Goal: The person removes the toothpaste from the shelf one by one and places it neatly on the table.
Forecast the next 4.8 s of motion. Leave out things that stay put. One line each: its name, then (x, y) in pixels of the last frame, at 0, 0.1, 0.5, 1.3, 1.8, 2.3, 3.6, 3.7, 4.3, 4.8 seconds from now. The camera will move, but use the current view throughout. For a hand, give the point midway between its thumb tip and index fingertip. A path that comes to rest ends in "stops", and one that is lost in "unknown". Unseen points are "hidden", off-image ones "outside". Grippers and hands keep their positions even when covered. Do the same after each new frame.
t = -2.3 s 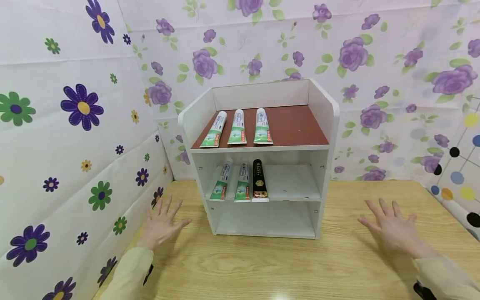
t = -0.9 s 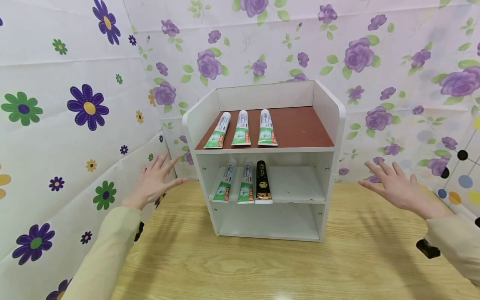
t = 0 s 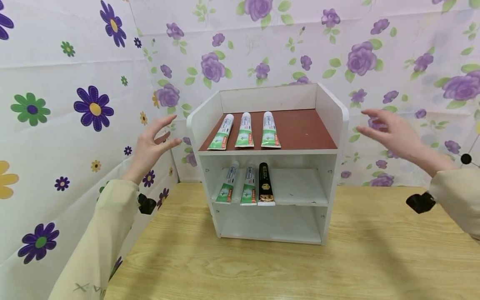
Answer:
green and white toothpaste tube: (270, 132) (270, 132) (270, 132) (270, 132) (270, 132) (268, 130) (285, 94) (295, 89) (338, 89) (368, 107)
left hand: (177, 128) (178, 124) (187, 116) (196, 120) stops
right hand: (355, 121) (354, 113) (341, 84) (281, 105) (268, 126) (260, 130) (282, 93) (292, 89) (338, 88) (368, 107)

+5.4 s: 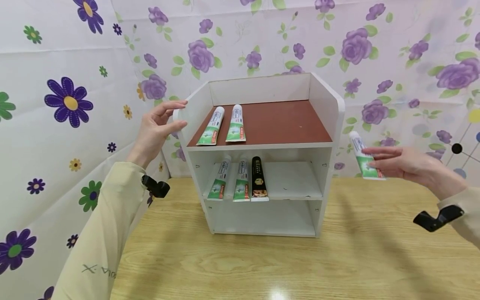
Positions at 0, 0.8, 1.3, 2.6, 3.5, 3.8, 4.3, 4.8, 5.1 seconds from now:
green and white toothpaste tube: (365, 158) (356, 202) (353, 213) (356, 216) (352, 218) stops
right hand: (362, 156) (348, 201) (346, 213) (350, 216) (354, 196) (353, 171) (352, 141) (361, 94) (344, 73)

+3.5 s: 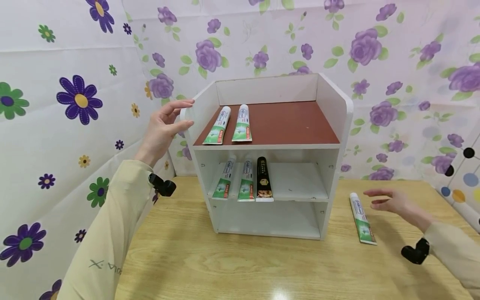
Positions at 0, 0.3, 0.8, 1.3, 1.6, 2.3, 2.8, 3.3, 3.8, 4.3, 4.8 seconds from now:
right hand: (361, 198) (360, 173) (360, 143) (371, 95) (353, 73) (280, 89) (259, 107) (245, 121) (237, 127) (233, 127) (241, 121)

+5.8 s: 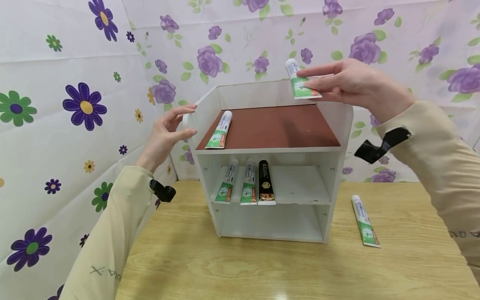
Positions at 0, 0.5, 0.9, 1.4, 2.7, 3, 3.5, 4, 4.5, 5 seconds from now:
green and white toothpaste tube: (300, 82) (341, 78) (364, 87) (382, 117) (376, 205) (380, 215) (382, 220) stops
right hand: (298, 83) (342, 79) (364, 89) (380, 119) (371, 207) (373, 218) (377, 224) (374, 225) stops

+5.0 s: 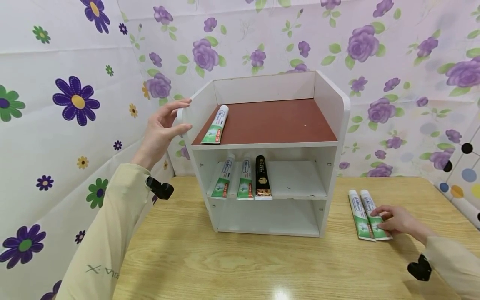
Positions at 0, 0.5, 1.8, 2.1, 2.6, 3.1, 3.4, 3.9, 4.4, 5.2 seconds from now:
right hand: (369, 219) (370, 218) (359, 121) (353, 94) (330, 71) (285, 75) (258, 96) (228, 119) (215, 124) (207, 129)

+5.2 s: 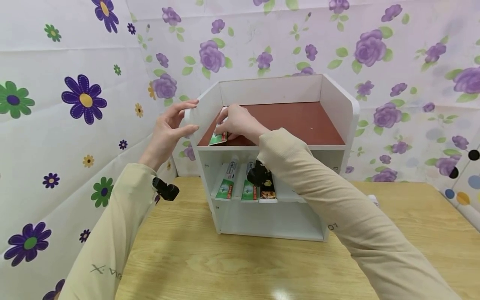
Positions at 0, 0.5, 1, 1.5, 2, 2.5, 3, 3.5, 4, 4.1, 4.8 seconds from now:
green and white toothpaste tube: (220, 131) (222, 126) (233, 120) (250, 101) (280, 85) (315, 74) (356, 72) (382, 103) (382, 147) (382, 154) (392, 198)
right hand: (214, 130) (216, 126) (229, 121) (246, 104) (275, 87) (311, 77) (353, 76) (378, 104) (375, 147) (375, 154) (383, 198)

